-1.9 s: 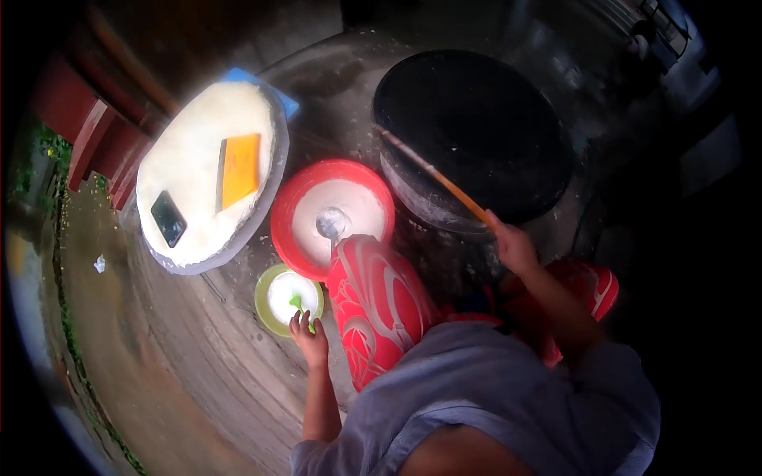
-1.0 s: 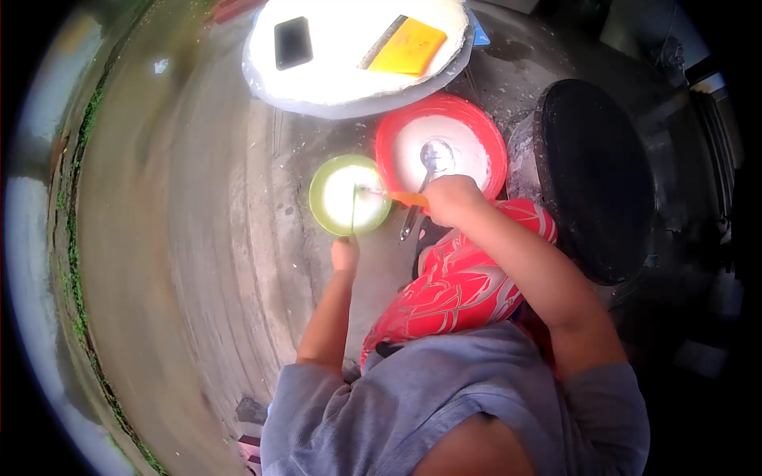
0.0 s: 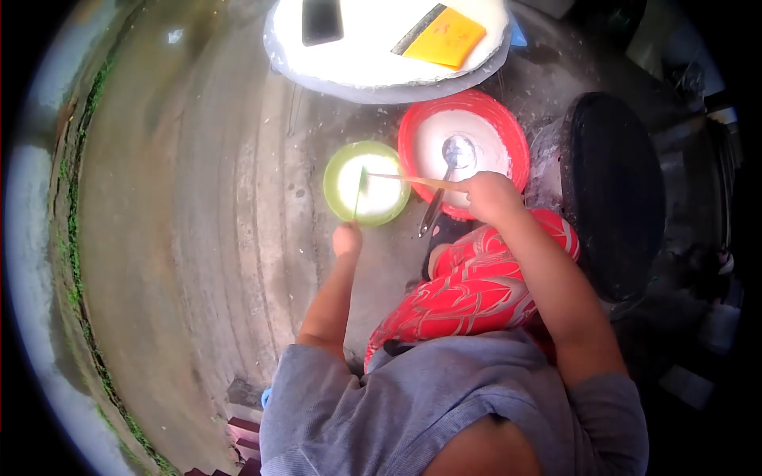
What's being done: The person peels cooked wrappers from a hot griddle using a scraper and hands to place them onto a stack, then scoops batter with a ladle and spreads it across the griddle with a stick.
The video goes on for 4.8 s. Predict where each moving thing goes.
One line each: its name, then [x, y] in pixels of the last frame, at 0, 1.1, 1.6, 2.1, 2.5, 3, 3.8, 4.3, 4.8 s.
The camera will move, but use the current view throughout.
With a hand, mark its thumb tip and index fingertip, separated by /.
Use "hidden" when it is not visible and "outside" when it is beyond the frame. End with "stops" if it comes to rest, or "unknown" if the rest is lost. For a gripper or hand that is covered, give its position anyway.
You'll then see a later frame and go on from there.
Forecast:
long wooden spreader stick: [438, 183] [508, 173] [601, 215] [603, 220] [597, 220] [597, 220] [598, 219] [601, 222] [606, 223]
metal ladle: [444, 181] [444, 181] [442, 183] [421, 170] [434, 158] [449, 180] [446, 159] [441, 176] [451, 185]
small green plastic spatula: [358, 196] [397, 213] stops
left hand: [353, 220]/[353, 229] [408, 215]/[396, 207] [449, 193]/[451, 201] [417, 185]/[411, 183] [438, 176]/[431, 174] [450, 203]/[441, 199] [459, 175]/[448, 177] [442, 194]/[436, 193] [457, 200]/[465, 208]
right hand: [472, 195]/[462, 190] [568, 208]/[552, 190] [620, 300]/[624, 281] [617, 299]/[622, 283] [614, 297]/[618, 281] stops

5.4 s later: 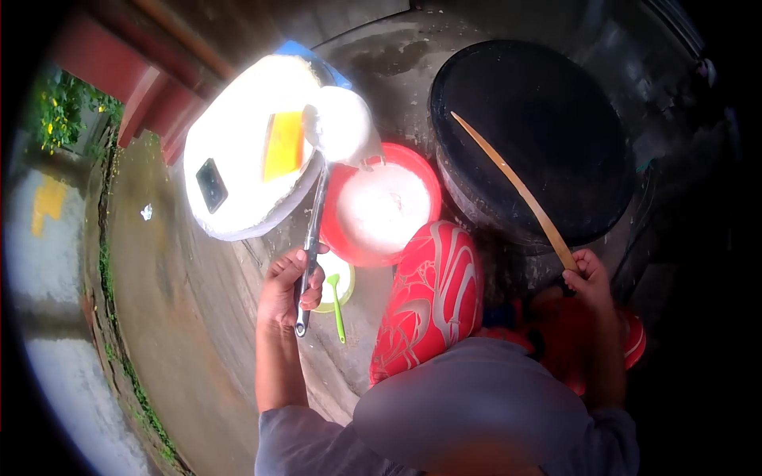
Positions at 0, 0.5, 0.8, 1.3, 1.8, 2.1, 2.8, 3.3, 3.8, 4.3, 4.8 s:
long wooden spreader stick: [524, 190] [531, 181] [537, 152] [512, 140] [531, 134] [507, 136] [515, 103] [504, 103] [546, 90] [527, 106] [570, 92]
metal ladle: [319, 202] [407, 95] [453, 113] [446, 126] [449, 91] [457, 38] [386, 197] [382, 216] stops
left hand: [300, 249]/[323, 250] [394, 122]/[418, 124] [454, 127]/[460, 129] [453, 151]/[456, 145] [446, 104]/[454, 109] [448, 48]/[473, 41] [375, 226]/[394, 213] [374, 235]/[390, 226] stops
right hand: [566, 275]/[566, 259] [564, 254]/[567, 227] [565, 216]/[569, 190] [542, 189]/[539, 164] [566, 195]/[564, 168] [542, 177]/[530, 153] [541, 144]/[536, 121] [522, 137]/[520, 115] [560, 125]/[557, 104] [539, 142]/[542, 119] [570, 124]/[575, 108]

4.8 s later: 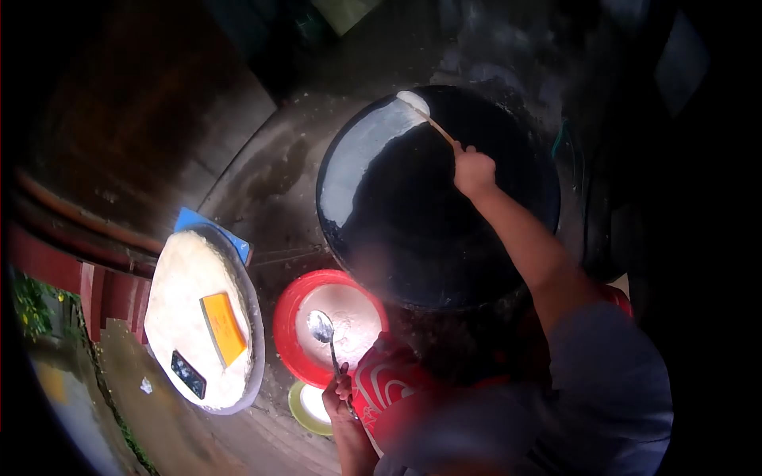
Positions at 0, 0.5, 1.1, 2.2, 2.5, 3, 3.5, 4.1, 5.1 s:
long wooden spreader stick: [446, 136] [448, 157] [496, 154] [526, 136] [513, 144] [482, 167] [501, 166] [461, 200] [438, 291]
metal ladle: [332, 353] [330, 354] [329, 356] [326, 349] [327, 351] [324, 355] [324, 356] [324, 360] [321, 371]
left hand: [333, 376]/[343, 365] [334, 373]/[342, 363] [330, 373]/[341, 365] [319, 361]/[323, 357] [322, 360]/[329, 353] [322, 365]/[330, 360] [326, 368]/[332, 365] [326, 369]/[330, 370] [322, 380]/[331, 379]
right hand: [461, 171]/[459, 149] [460, 195]/[464, 164] [504, 197]/[509, 163] [542, 159]/[533, 145] [524, 156]/[517, 151] [503, 183]/[494, 176] [518, 188]/[512, 178] [492, 210]/[482, 202] [477, 313]/[470, 301]

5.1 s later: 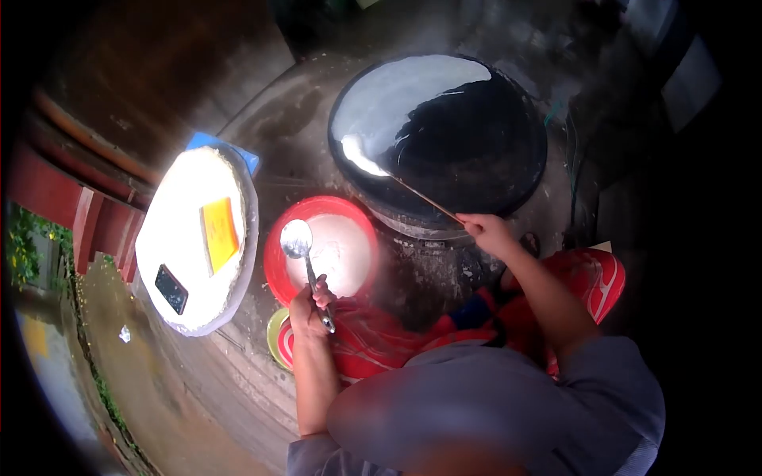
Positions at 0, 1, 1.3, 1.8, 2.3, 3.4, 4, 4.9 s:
long wooden spreader stick: [431, 201] [366, 199] [374, 223] [415, 216] [459, 226] [533, 189] [537, 183] [544, 131]
metal ladle: [310, 270] [302, 278] [304, 280] [306, 283] [311, 282] [321, 265] [319, 257] [319, 243]
left hand: [309, 282]/[319, 278] [302, 293]/[315, 285] [301, 293]/[316, 286] [307, 292]/[315, 293] [311, 288]/[317, 290] [321, 271]/[326, 271] [318, 262]/[321, 260] [318, 251]/[324, 249]
right hand: [466, 225]/[460, 216] [372, 232]/[370, 197] [381, 255]/[386, 218] [415, 256]/[424, 219] [462, 269]/[469, 232] [547, 223]/[543, 198] [554, 203]/[548, 186] [572, 151]/[558, 133]

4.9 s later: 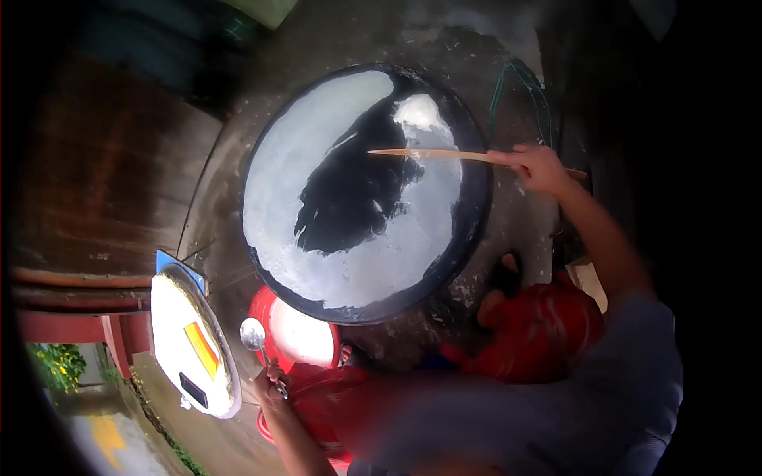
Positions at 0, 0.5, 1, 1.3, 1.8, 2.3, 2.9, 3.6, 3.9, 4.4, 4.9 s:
long wooden spreader stick: [470, 156] [439, 114] [429, 145] [461, 142] [374, 193] [362, 200] [352, 247] [363, 286] [388, 244] [400, 269] [464, 211]
right hand: [521, 168]/[491, 154] [457, 129]/[448, 115] [440, 156]/[432, 145] [480, 168]/[475, 156] [398, 203]/[392, 195] [384, 217]/[376, 207] [383, 248]/[369, 241] [386, 310]/[370, 288] [418, 273]/[409, 254] [421, 292]/[413, 272] [474, 230]/[470, 213]

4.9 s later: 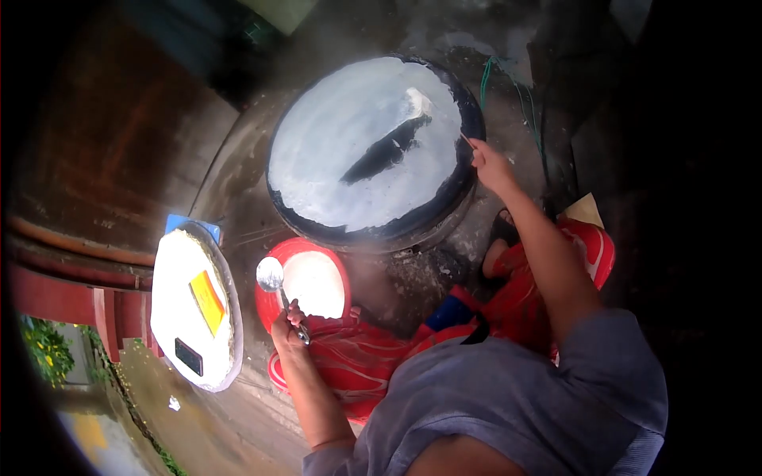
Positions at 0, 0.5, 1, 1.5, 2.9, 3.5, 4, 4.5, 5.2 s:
long wooden spreader stick: [467, 139] [472, 137] [440, 175] [432, 206] [408, 201] [423, 236] [459, 197] [470, 186] [489, 172]
metal ladle: [285, 299] [285, 296] [287, 294] [295, 293] [278, 251] [282, 321] [308, 297] stops
left hand: [283, 308]/[292, 303] [283, 307]/[294, 302] [285, 316]/[301, 306] [293, 319]/[309, 310] [272, 289]/[283, 262] [275, 330]/[280, 331] [294, 330]/[299, 329] [297, 333]/[303, 332] [301, 336]/[307, 335]
right hand: [476, 153]/[471, 143] [487, 149]/[480, 140] [458, 182]/[450, 175] [448, 214]/[439, 202] [406, 212]/[403, 202] [442, 262]/[431, 233] [468, 216]/[465, 198] [480, 193]/[472, 183] [494, 183]/[490, 172]

